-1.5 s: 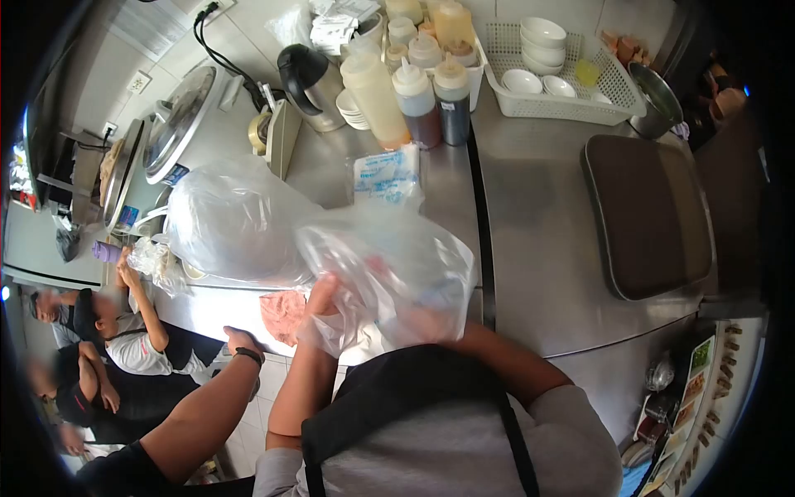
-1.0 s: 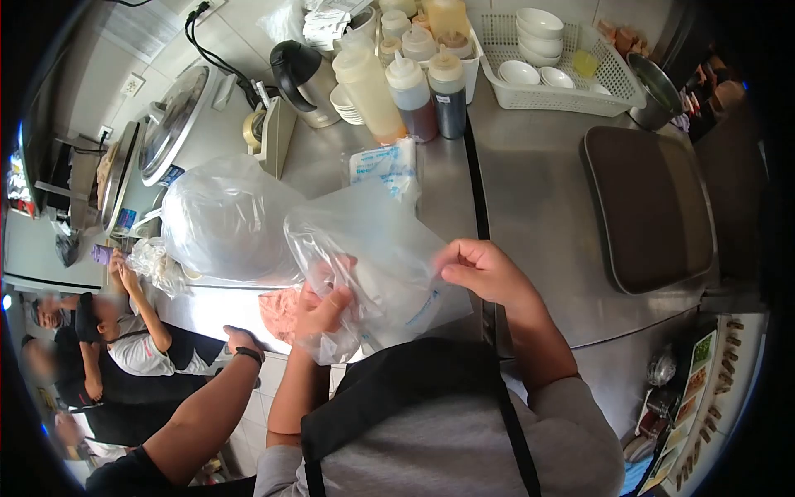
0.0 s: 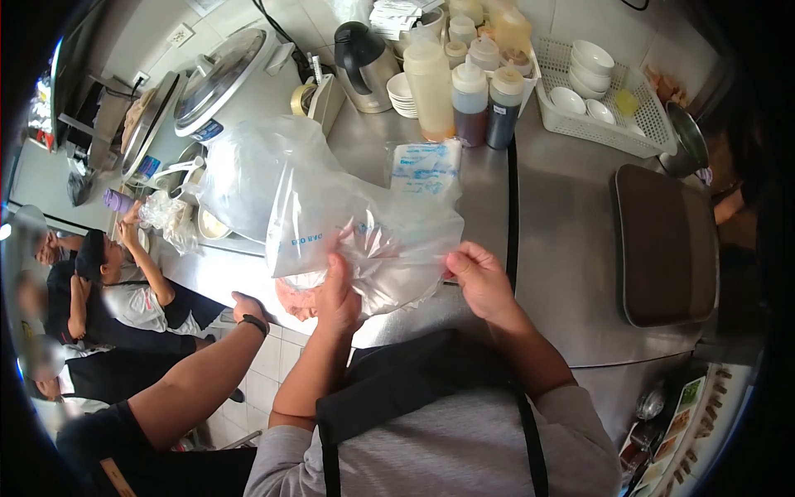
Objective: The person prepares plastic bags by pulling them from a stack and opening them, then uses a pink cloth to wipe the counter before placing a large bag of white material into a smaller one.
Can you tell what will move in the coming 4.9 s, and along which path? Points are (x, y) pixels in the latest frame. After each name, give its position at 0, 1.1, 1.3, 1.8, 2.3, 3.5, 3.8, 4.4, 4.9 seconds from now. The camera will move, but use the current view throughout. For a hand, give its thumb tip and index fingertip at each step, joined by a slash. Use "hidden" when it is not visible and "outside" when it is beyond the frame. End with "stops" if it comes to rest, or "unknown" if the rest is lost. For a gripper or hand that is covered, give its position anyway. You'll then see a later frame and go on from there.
clear plastic bag with blue print: (354, 236) (157, 311) (163, 339) (234, 335) (245, 350) (274, 339) (290, 358) (201, 177) (301, 156)
pink cloth: (298, 298) (336, 284) (363, 288) hidden hidden hidden (339, 305) stops
left hand: (333, 258)/(352, 220) (187, 339)/(190, 315) (195, 352)/(197, 329) (245, 341)/(255, 310) (307, 376)/(276, 327) (281, 344)/(259, 306) (283, 356)/(286, 315) (132, 211)/(154, 189) (278, 211)/(296, 200)
right hand: (451, 256)/(443, 261) (349, 297)/(345, 287) (376, 313)/(382, 292) (324, 308)/(326, 302) (326, 282)/(325, 280) (365, 264)/(352, 271) (335, 247)/(331, 262) (227, 92)/(205, 93) (334, 166)/(328, 177)

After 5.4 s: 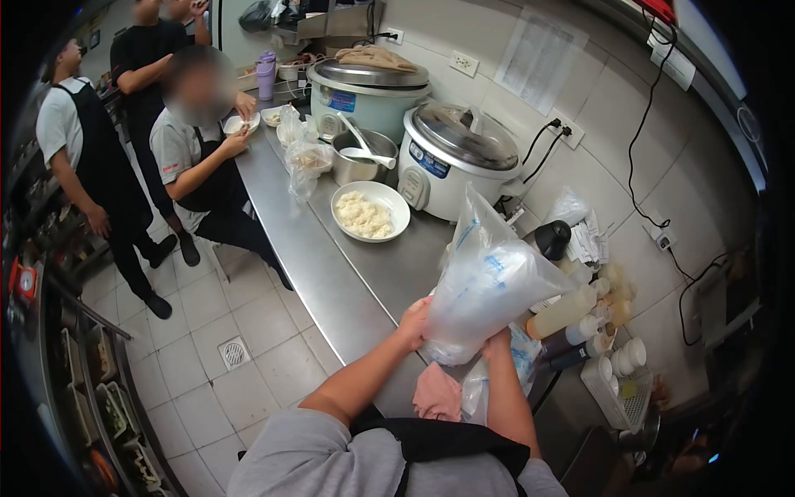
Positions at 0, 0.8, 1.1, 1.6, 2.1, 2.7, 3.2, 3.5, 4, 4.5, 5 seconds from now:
clear plastic bag with blue print: (484, 283) (457, 290) (457, 300) (463, 301) (474, 297) (481, 291) stops
left hand: (436, 302)/(440, 300) (411, 290)/(417, 296) (417, 269)/(422, 280) (419, 292)/(412, 299) (411, 296)/(407, 301) (261, 421)/(260, 407) (259, 405)/(264, 401) (313, 403)/(306, 391) (325, 424)/(325, 419) (359, 431)/(355, 426) (430, 425)/(431, 412)
right hand: (494, 314)/(487, 314) (486, 258)/(506, 260) (491, 281)/(509, 272) (506, 294)/(514, 262) (428, 407)/(433, 394) (428, 400)/(434, 392) (431, 399)/(440, 395) (433, 399)/(441, 394) (434, 401)/(441, 396) (501, 401)/(500, 389) (465, 431)/(472, 414)

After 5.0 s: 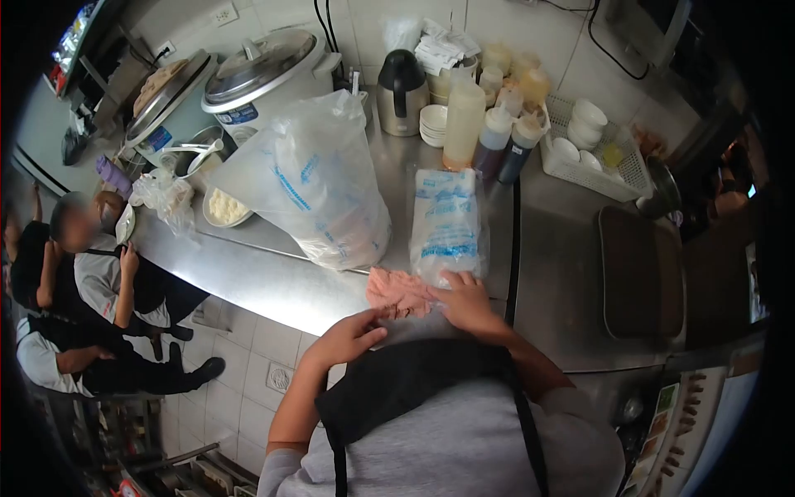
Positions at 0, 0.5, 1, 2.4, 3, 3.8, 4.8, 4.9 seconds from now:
clear plastic bag with blue print: hidden (405, 295) (369, 300) (326, 253) (328, 311) (352, 347) (335, 183) (337, 183)
left hand: (383, 338)/(382, 321) (384, 309)/(381, 307) (312, 292)/(305, 288) (312, 292)/(328, 301) unknown
right hand: (442, 313)/(436, 292) (445, 267)/(436, 264) (427, 263)/(427, 265) (373, 331)/(363, 300) (384, 336)/(385, 324) (418, 262)/(411, 268) (375, 187)/(364, 190) (377, 188)/(366, 189)

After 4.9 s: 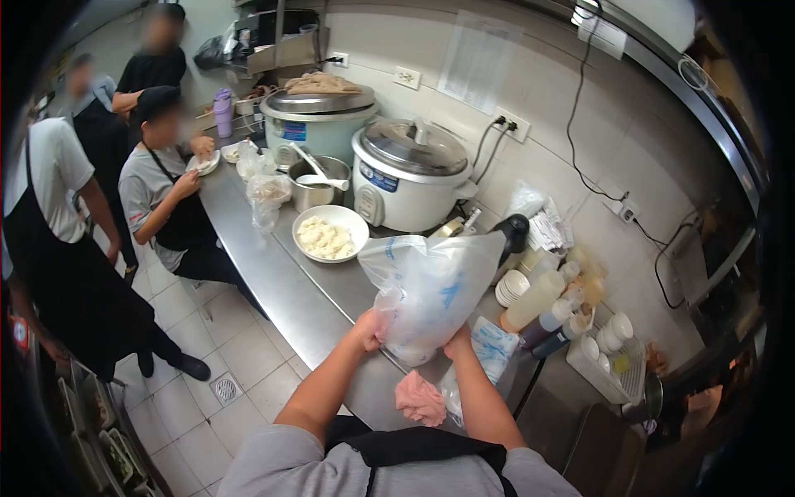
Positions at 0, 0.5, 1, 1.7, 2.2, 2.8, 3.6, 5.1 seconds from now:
clear plastic bag with blue print: (429, 292) (436, 298) (439, 301) (437, 316) (439, 305) (444, 313) (445, 307) (419, 305)
left hand: (387, 311)/(397, 315) (396, 309)/(400, 310) (402, 305)/(403, 308) (390, 319)/(396, 321) (397, 346)/(400, 352) (420, 370)/(423, 368) (379, 323)/(382, 338) (380, 323)/(382, 323)
right hand: (453, 314)/(444, 310) (458, 319)/(450, 315) (470, 279)/(460, 276) (473, 316)/(465, 310) (425, 362)/(450, 339) (442, 365)/(429, 363) (448, 339)/(446, 339) (447, 266)/(459, 253)

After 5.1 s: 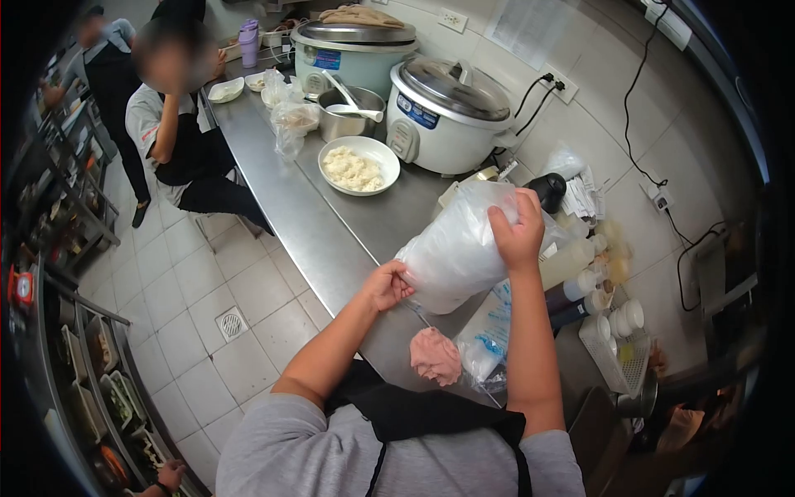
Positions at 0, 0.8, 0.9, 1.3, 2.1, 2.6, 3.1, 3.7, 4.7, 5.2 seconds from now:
clear plastic bag with blue print: (460, 248) (471, 235) stops
clear plastic bag with blue print: hidden hidden hidden hidden hidden (426, 312) (392, 283) (403, 294) (399, 316) (353, 340)
pink cloth: (435, 355) (440, 357) (447, 351) (446, 342) (436, 362) (436, 362) (415, 346) (411, 358) hidden hidden
left hand: (407, 264)/(409, 265) (424, 356)/(437, 337) (431, 370)/(449, 352) (413, 341)/(420, 328) (459, 385)/(479, 363) (434, 318)/(437, 323) (352, 278)/(381, 272) (355, 278)/(392, 283) (390, 311)/(381, 286) (430, 361)/(423, 357)
right hand: (494, 210)/(508, 198) (428, 375)/(431, 367) (432, 369)/(436, 365) (484, 373)/(490, 366) (475, 367)/(478, 371) (445, 378)/(466, 350) (426, 364)/(428, 349) (413, 346)/(457, 298) (439, 348)/(442, 343) (418, 373)/(427, 373)

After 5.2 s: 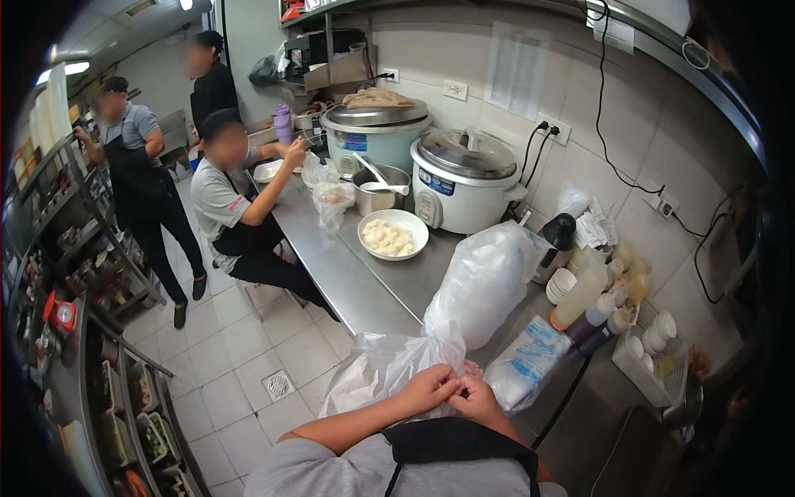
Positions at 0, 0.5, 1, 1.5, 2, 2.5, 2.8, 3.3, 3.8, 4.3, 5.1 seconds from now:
clear plastic bag with blue print: (391, 370) (393, 369) (421, 373) (441, 368) (405, 338) (452, 338) (447, 354) (441, 361) (422, 367) (419, 368) (422, 343)
left hand: (458, 385)/(453, 383) (454, 384)/(447, 382) (458, 392)/(454, 392) (454, 374)/(449, 376) (448, 367)/(452, 358) (444, 361)/(462, 350) (436, 354)/(442, 340) (466, 390)/(485, 384) (463, 363)/(476, 353) (482, 375)/(492, 368) (482, 371)/(489, 367)
right hand: (448, 396)/(457, 396) (455, 387)/(460, 385) (467, 376)/(469, 382) (477, 378)/(475, 379) (499, 383)/(489, 372) (521, 376)/(480, 369) (517, 377)/(490, 380) (492, 384)/(480, 382) (486, 378)/(468, 383) (490, 378)/(473, 385) (492, 374)/(481, 370)

